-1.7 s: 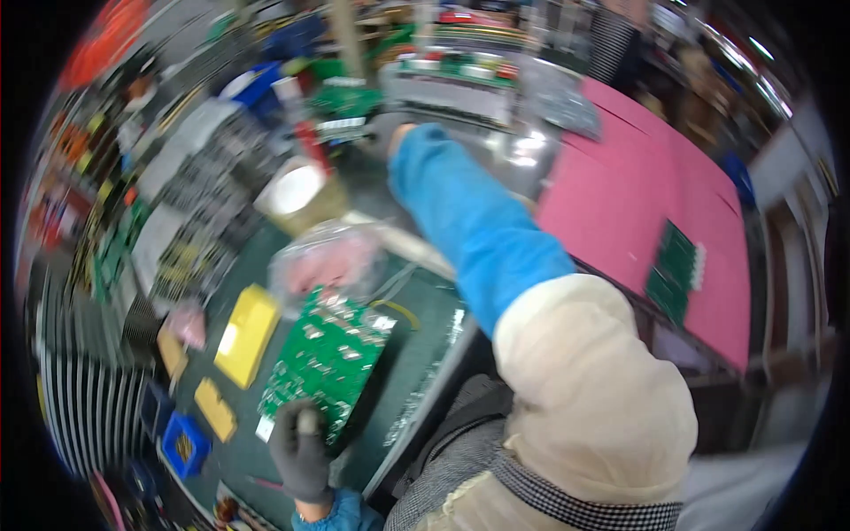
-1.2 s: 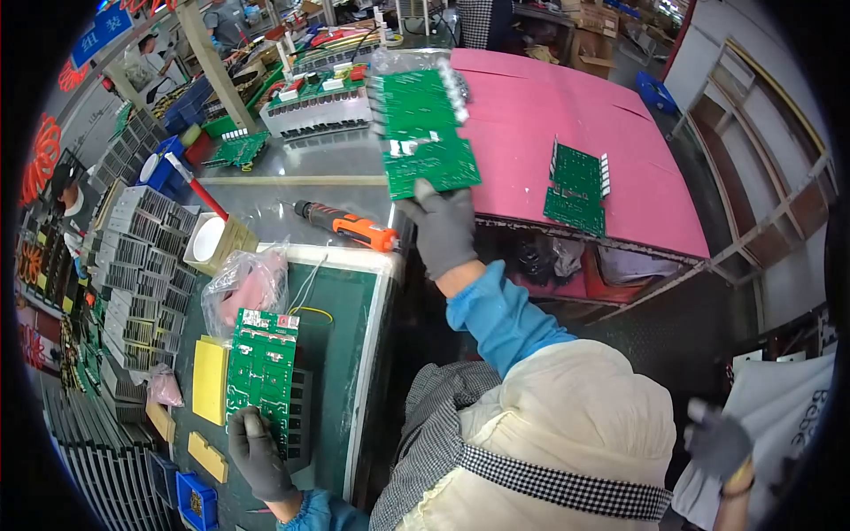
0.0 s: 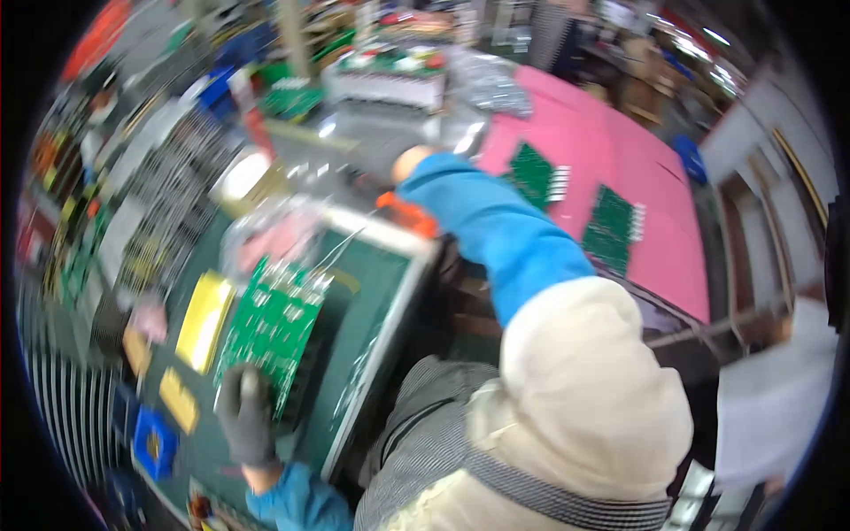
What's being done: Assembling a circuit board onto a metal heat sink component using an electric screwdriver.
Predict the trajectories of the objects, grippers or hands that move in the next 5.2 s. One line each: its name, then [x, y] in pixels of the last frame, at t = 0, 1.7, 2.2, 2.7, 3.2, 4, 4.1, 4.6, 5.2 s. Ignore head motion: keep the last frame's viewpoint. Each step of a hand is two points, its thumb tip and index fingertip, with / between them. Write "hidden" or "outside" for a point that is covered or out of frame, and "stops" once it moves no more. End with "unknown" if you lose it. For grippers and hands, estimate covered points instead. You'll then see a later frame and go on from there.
large green circuit board with metal heat sinks: [272, 339] [274, 342] [275, 340] [273, 347] [263, 350] stops
orange and black electric screwdriver: [396, 208] [244, 264] [277, 204] [276, 201] [292, 168] [198, 223] [190, 227] [204, 231] [298, 211]
left hand: [248, 374]/[255, 371] [213, 366]/[228, 360] [216, 362]/[227, 355] [219, 362]/[234, 355] [247, 363]/[250, 347] [251, 370]/[252, 349] [249, 366]/[250, 348] [258, 370]/[255, 347] [260, 372]/[258, 360]
right hand: [355, 177]/[349, 162] [226, 208]/[220, 199] [216, 202]/[217, 185] [249, 183]/[227, 210] [261, 150]/[235, 164] [184, 324]/[181, 323] [177, 322]/[177, 322] [175, 302]/[177, 305] [286, 193]/[235, 140]

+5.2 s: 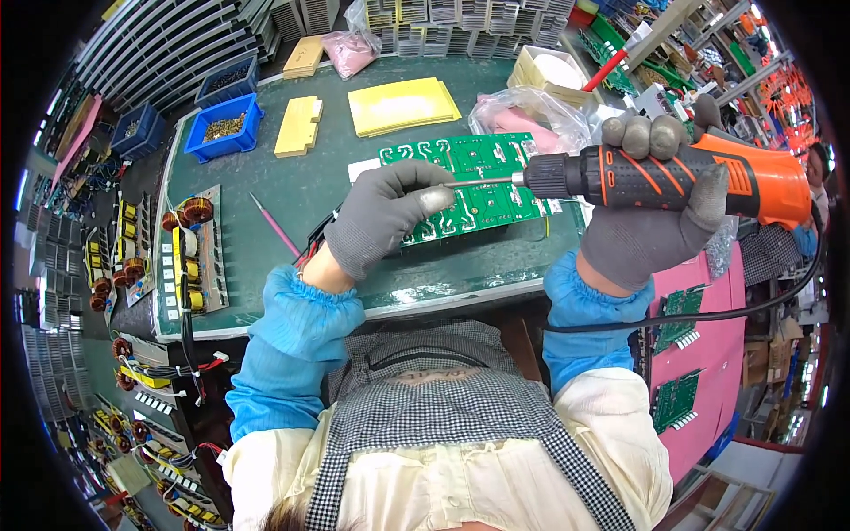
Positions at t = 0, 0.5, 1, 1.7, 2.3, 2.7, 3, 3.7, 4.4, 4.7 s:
orange and black electric screwdriver: [671, 179] [666, 179] [660, 183] [636, 165] [542, 76] [529, 58] [707, 226] [674, 266] [654, 250] [665, 230]
left hand: [444, 196]/[446, 186] [460, 216]/[457, 203] [458, 217]/[459, 203] [402, 241]/[401, 205] [365, 204]/[369, 180] [290, 219]/[315, 198] [342, 228]/[362, 208] [503, 294]/[488, 283] [490, 286]/[477, 277] [442, 260]/[416, 205]
right hand: [726, 191]/[700, 103] [697, 174]/[664, 128] [689, 172]/[679, 121] [650, 155]/[629, 85] [503, 93]/[465, 94] [505, 83]/[465, 76] [778, 266]/[766, 168] [717, 277]/[702, 202] [689, 249]/[666, 193] [713, 239]/[679, 190]

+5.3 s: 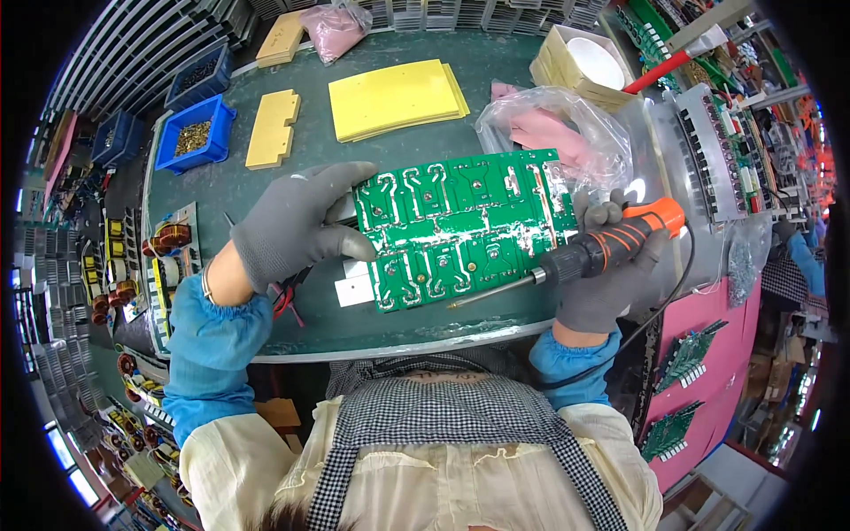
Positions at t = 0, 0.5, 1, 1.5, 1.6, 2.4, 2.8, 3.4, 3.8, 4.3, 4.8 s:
orange and black electric screwdriver: [614, 242] [608, 228] [607, 227] [606, 223] [609, 221] [728, 205] [734, 165] outside [740, 206] [729, 281] [692, 369]
left hand: [367, 265]/[370, 170] [364, 264]/[364, 176] [367, 265]/[372, 168] [370, 262]/[366, 172] [369, 263]/[365, 172] [372, 249]/[366, 173] [374, 246]/[371, 170] [319, 150]/[340, 117] [319, 163]/[365, 164] [322, 165]/[368, 182] [313, 146]/[356, 150]
right hand: [670, 236]/[618, 195] [663, 214]/[614, 189] [662, 212]/[613, 186] [661, 207]/[613, 183] [659, 208]/[610, 182] [771, 255]/[700, 109] [683, 160]/[614, 65] outside unknown

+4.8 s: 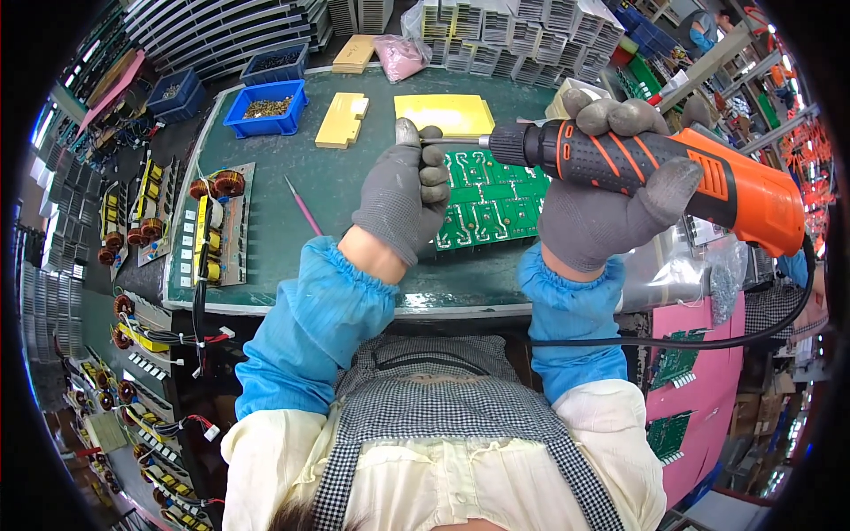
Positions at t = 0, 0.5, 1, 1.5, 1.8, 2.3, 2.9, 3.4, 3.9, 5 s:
orange and black electric screwdriver: [651, 170] [653, 129] [613, 106] [608, 115] [591, 81] [511, 55] [784, 201] [638, 271] [633, 278] [633, 278]
left hand: [404, 121]/[432, 133] [436, 196]/[375, 133] [444, 257]/[394, 159] [439, 257]/[402, 166] [439, 254]/[404, 160] [439, 257]/[402, 159] [322, 114]/[331, 103] [230, 95]/[234, 88] [254, 60]/[252, 56] [403, 233]/[414, 212]
right hand: [702, 191]/[652, 95] [688, 117]/[676, 79] [622, 98]/[601, 83] [613, 107]/[611, 62] [566, 68]/[550, 61] [488, 22]/[508, 3] [726, 190]/[730, 150] [643, 261]/[635, 253] [650, 198]/[648, 191] [665, 353]/[663, 342]

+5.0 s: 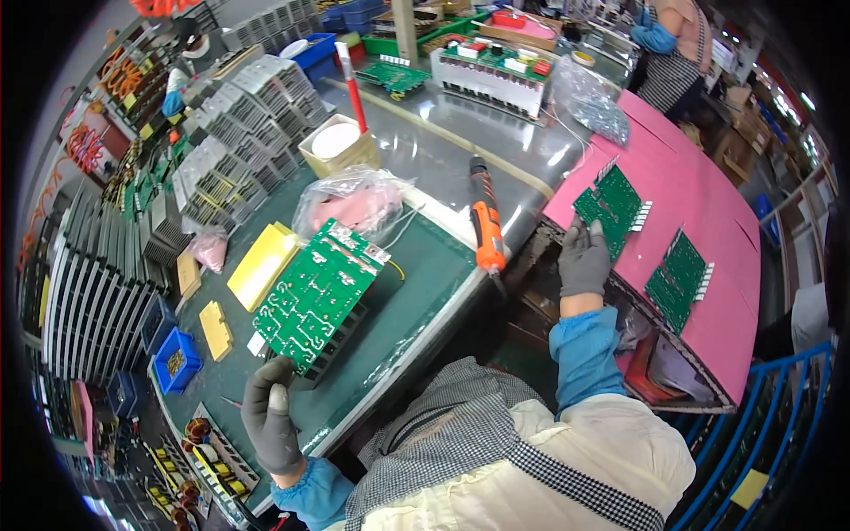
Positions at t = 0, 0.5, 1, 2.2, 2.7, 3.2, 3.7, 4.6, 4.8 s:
large green circuit board with metal heat sinks: [316, 297] [322, 299] [325, 302] [323, 360] [316, 353] [314, 357] stops
small green circuit board: [611, 208] [417, 77] [386, 95] [343, 113] stops
clear plastic bag of pink pads: [349, 207] [349, 207] [349, 207] [349, 207] [349, 207] [349, 207] [342, 214] [420, 171] [420, 171]
left hand: [277, 389]/[277, 366] [263, 398]/[262, 383] [316, 418]/[234, 384] [241, 391]/[295, 397] [253, 395]/[300, 404] [313, 440]/[243, 394] [327, 432]/[253, 389] [330, 430]/[307, 395] [332, 428]/[304, 394]
right hand: [600, 224]/[589, 218] [443, 104]/[437, 105] [402, 112]/[395, 122] [377, 251]/[379, 245] [366, 286]/[383, 279] [411, 164]/[407, 142] [370, 181]/[365, 172] [367, 150]/[358, 115] [352, 143]/[353, 105]

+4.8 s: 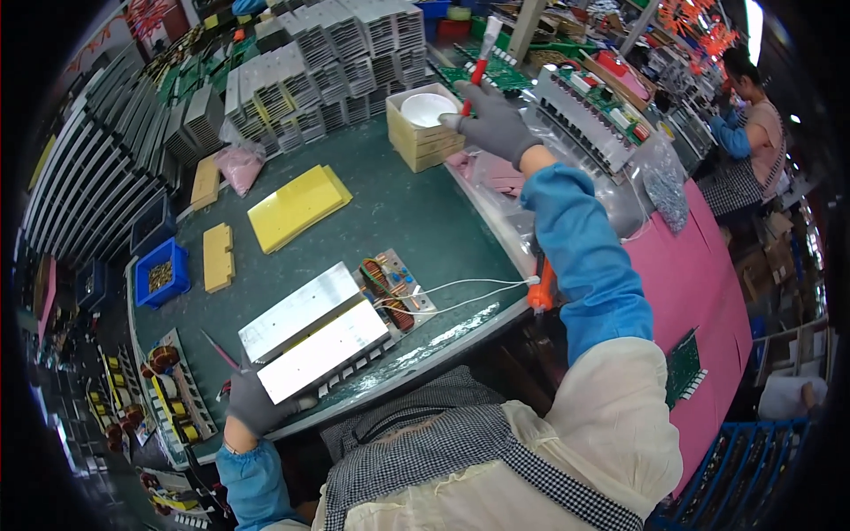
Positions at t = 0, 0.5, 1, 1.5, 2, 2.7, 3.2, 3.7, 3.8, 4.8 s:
large green circuit board with metal heat sinks: [327, 331] [339, 302] [309, 264] [313, 273] [321, 261] [327, 248] [330, 251] [326, 253] [324, 255] [324, 260]
red-handled brush: [477, 74] [548, 71] [530, 102] [483, 131] [483, 153] [233, 216] [221, 204] [321, 143] [364, 126] [330, 151]
left hand: [315, 405]/[296, 359] [314, 384]/[293, 321] [252, 319]/[277, 326] [257, 325]/[278, 325] [269, 316]/[286, 312] [277, 310]/[289, 300] [277, 312]/[288, 299] [274, 314]/[286, 303] [273, 314]/[285, 303] [274, 321]/[285, 301]
right hand: [446, 121]/[460, 82] [517, 16]/outside [480, 94]/[472, 84] [456, 130]/[441, 123] [462, 134]/[440, 113] [235, 265]/[239, 232] [236, 269]/[236, 243] [301, 215]/[305, 190] [328, 194]/[333, 175] [302, 215]/[305, 199]

